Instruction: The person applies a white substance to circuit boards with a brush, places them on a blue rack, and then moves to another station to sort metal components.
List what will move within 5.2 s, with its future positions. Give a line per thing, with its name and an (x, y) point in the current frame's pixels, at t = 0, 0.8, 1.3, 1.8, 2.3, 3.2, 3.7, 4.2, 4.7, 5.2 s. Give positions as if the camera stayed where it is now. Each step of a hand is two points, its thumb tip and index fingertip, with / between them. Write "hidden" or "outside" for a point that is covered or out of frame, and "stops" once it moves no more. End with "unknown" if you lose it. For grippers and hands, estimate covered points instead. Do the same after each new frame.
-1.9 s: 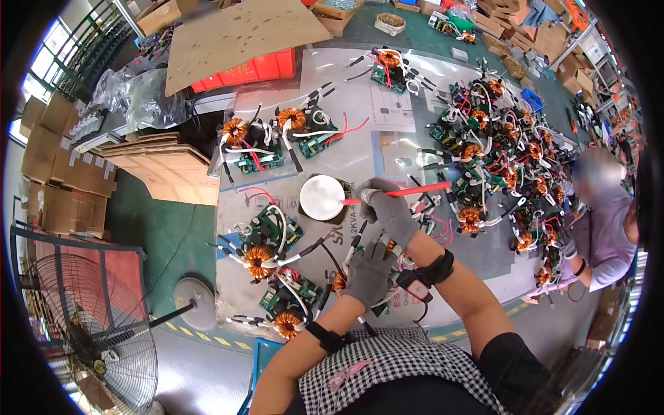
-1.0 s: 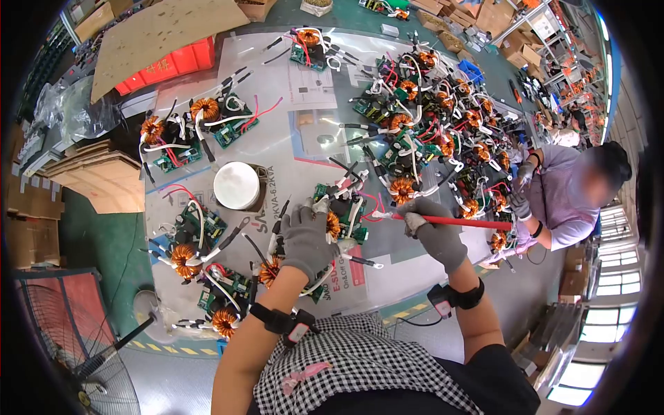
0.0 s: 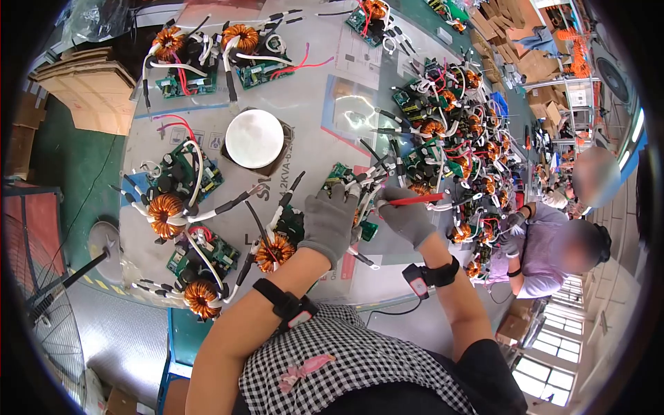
red-handled brush: (410, 201) (410, 202) (413, 200) (420, 196) (424, 202) (402, 190) (412, 192) (402, 192) (486, 259) (493, 286)
green circuit board with copper coil: (349, 201) (349, 201) (349, 201) (350, 201) (350, 201) (352, 212) (355, 212) (357, 213) (379, 250) (422, 243)
green circuit board with copper coil: (287, 239) (287, 239) (287, 239) (287, 239) (287, 239) (287, 239) (287, 239) (287, 239) (287, 239) (395, 257)
left hand: (354, 227)/(350, 191) (354, 226)/(350, 189) (353, 225)/(349, 188) (352, 226)/(348, 191) (351, 227)/(348, 190) (352, 240)/(360, 197) (354, 237)/(369, 196) (356, 238)/(366, 198) (382, 277)/(398, 246) (395, 280)/(407, 237)
right hand: (381, 201)/(381, 203) (380, 201)/(379, 202) (387, 194)/(389, 197) (394, 192)/(394, 196) (393, 205)/(391, 208) (385, 185)/(379, 182) (402, 189)/(394, 190) (390, 188)/(388, 186) (478, 245)/(480, 235) (492, 278)/(494, 264)

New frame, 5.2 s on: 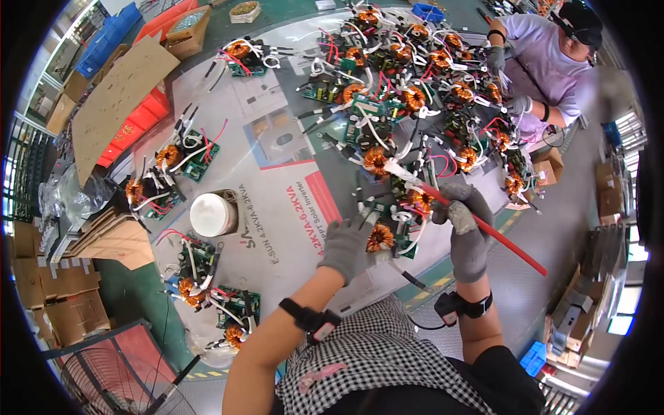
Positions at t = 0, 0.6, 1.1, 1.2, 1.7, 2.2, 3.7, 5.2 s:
red-handled brush: (465, 216) (421, 215) (400, 222) (363, 232) (350, 226) (389, 227) (351, 241) (355, 243)
green circuit board with copper coil: (417, 199) (424, 182) stops
green circuit board with copper coil: (391, 230) (342, 256) (312, 252) (316, 247) (313, 249) (317, 246) (317, 255) (314, 260)
left hand: (384, 257)/(371, 211) (334, 292)/(333, 255) (329, 274)/(284, 237) (327, 267)/(286, 233) (327, 266)/(293, 233) (312, 246)/(286, 215) (318, 266)/(291, 241) (320, 264)/(290, 240)
right hand: (456, 206)/(447, 188) (410, 203)/(409, 195) (380, 223)/(373, 212) (343, 222)/(336, 210) (326, 215)/(325, 203) (368, 211)/(368, 202) (327, 252)/(330, 251) (329, 256)/(333, 254)

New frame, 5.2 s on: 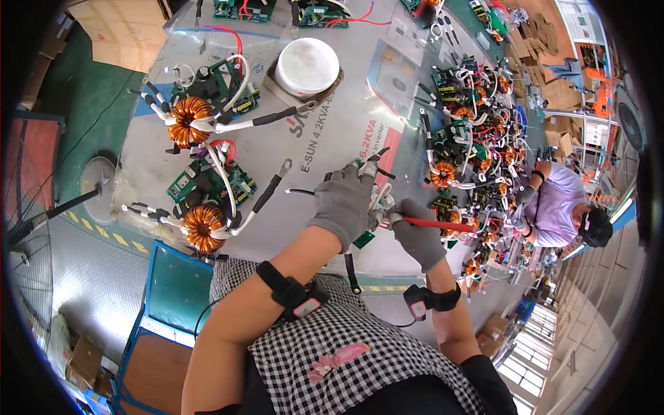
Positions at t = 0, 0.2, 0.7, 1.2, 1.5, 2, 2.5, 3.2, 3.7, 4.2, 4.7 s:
red-handled brush: (427, 223) (419, 230) (440, 228) (437, 217) (441, 220) (449, 227) (495, 165) (372, 113) (476, 210) (422, 202) (424, 206)
green circuit board with copper coil: (359, 203) (359, 204) (359, 205) (360, 206) (359, 207) (359, 207) (360, 201) (339, 215) (354, 203) (352, 201) (347, 200)
left hand: (373, 214)/(361, 168) (372, 216)/(361, 168) (374, 215)/(365, 168) (375, 216)/(365, 172) (375, 217)/(367, 172) (378, 218)/(365, 169) (382, 222)/(360, 165) (364, 223)/(360, 183) (378, 224)/(361, 164) (380, 237)/(364, 174) (372, 233)/(361, 174)
right hand: (390, 214)/(391, 214) (384, 219)/(384, 220) (398, 218)/(398, 220) (404, 211)/(405, 213) (406, 216)/(406, 217) (420, 219)/(418, 220) (477, 138)/(468, 129) (348, 92)/(341, 92) (468, 194)/(458, 193) (411, 186)/(404, 185) (416, 189)/(409, 189)

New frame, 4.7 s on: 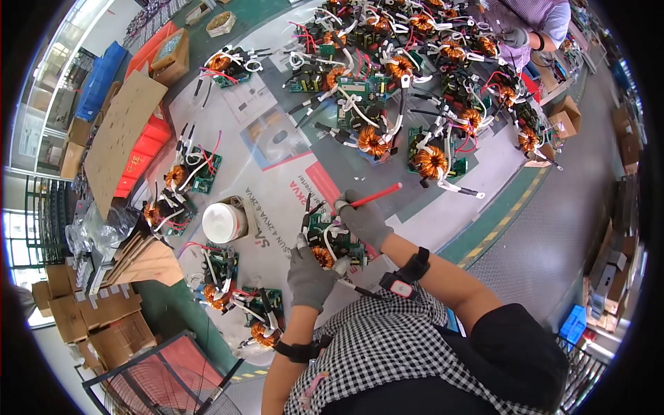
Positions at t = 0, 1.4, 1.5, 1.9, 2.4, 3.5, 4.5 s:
red-handled brush: (365, 200) (530, 242) (532, 229) (402, 236) (306, 289) (360, 251) (347, 269)
green circuit board with copper coil: (333, 244) (441, 187) (432, 192) (430, 204) stops
green circuit board with copper coil: (264, 315) (264, 315) (264, 315) (264, 308) (309, 283) (327, 275) (326, 277)
left hand: (346, 262)/(297, 239) (463, 193)/(425, 173) (468, 206)/(434, 173) (281, 328)/(234, 315) (318, 318)/(302, 294) (304, 285)/(282, 259) (305, 274)/(300, 264)
right hand: (339, 203)/(337, 206) (531, 219)/(523, 215) (537, 210)/(528, 198) (404, 221)/(396, 214) (292, 282)/(288, 271) (357, 251)/(349, 244) (324, 279)/(321, 276)

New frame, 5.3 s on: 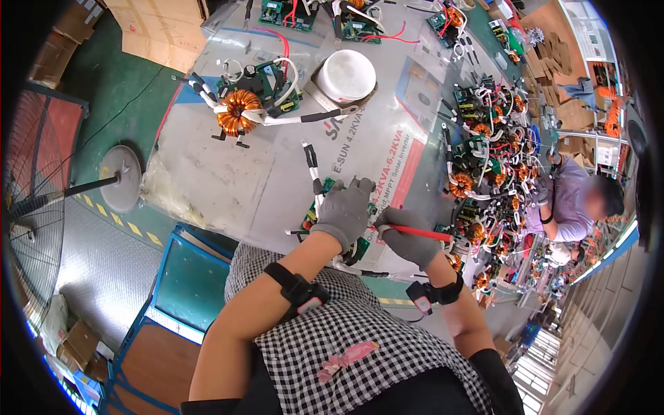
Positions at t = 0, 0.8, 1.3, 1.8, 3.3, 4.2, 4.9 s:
red-handled brush: (410, 230) (409, 237) (417, 216) (410, 210) (474, 162) (404, 197) (443, 208)
green circuit board with copper coil: (338, 221) (336, 220) (336, 221) (335, 221) (347, 227) (342, 230) (354, 229)
left hand: (361, 207)/(364, 189) (359, 207)/(363, 186) (361, 203)/(366, 185) (364, 207)/(369, 186) (368, 262)/(376, 225) (362, 264)/(370, 227) (360, 274)/(378, 228)
right hand: (382, 228)/(381, 227) (381, 232)/(381, 232) (389, 215)/(391, 214) (385, 211)/(388, 212) (458, 139)/(447, 143) (390, 195)/(385, 193) (429, 192)/(425, 192)

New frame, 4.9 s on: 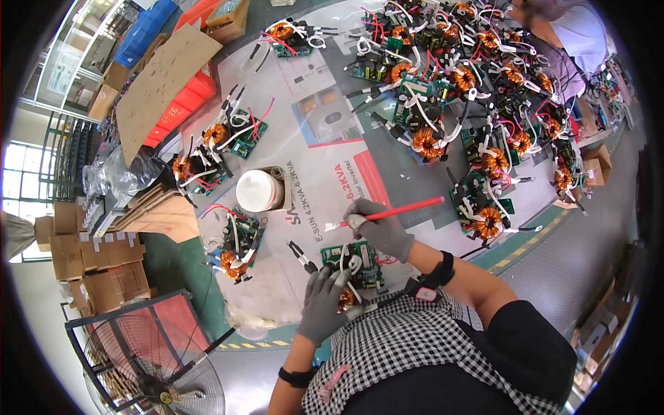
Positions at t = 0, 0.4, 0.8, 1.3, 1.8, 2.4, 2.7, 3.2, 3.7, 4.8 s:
red-handled brush: (384, 214) (458, 188) (466, 186) (431, 146) (418, 142) (413, 159) (375, 196) (352, 252) (360, 262) (250, 163)
green circuit board with copper coil: (351, 274) (351, 211) (340, 86) stops
green circuit board with copper coil: (238, 247) (238, 247) (238, 247) (238, 247) (238, 247) (238, 247) (248, 249) (307, 270) (311, 265) (302, 266)
left hand: (360, 310)/(345, 272) (368, 246)/(339, 206) (350, 116)/(339, 100) (263, 66)/(254, 58) (221, 147)/(211, 126) (208, 218)/(193, 189) (262, 280)/(238, 254) (341, 287)/(304, 251) (332, 279)/(294, 249) (294, 266)/(281, 250)
right hand: (351, 220)/(349, 222) (429, 176)/(425, 173) (445, 169)/(440, 168) (411, 137)/(406, 134) (401, 135)/(399, 134) (400, 150)/(393, 149) (352, 187)/(348, 184) (334, 240)/(329, 235) (351, 245)/(345, 236) (242, 182)/(245, 189)

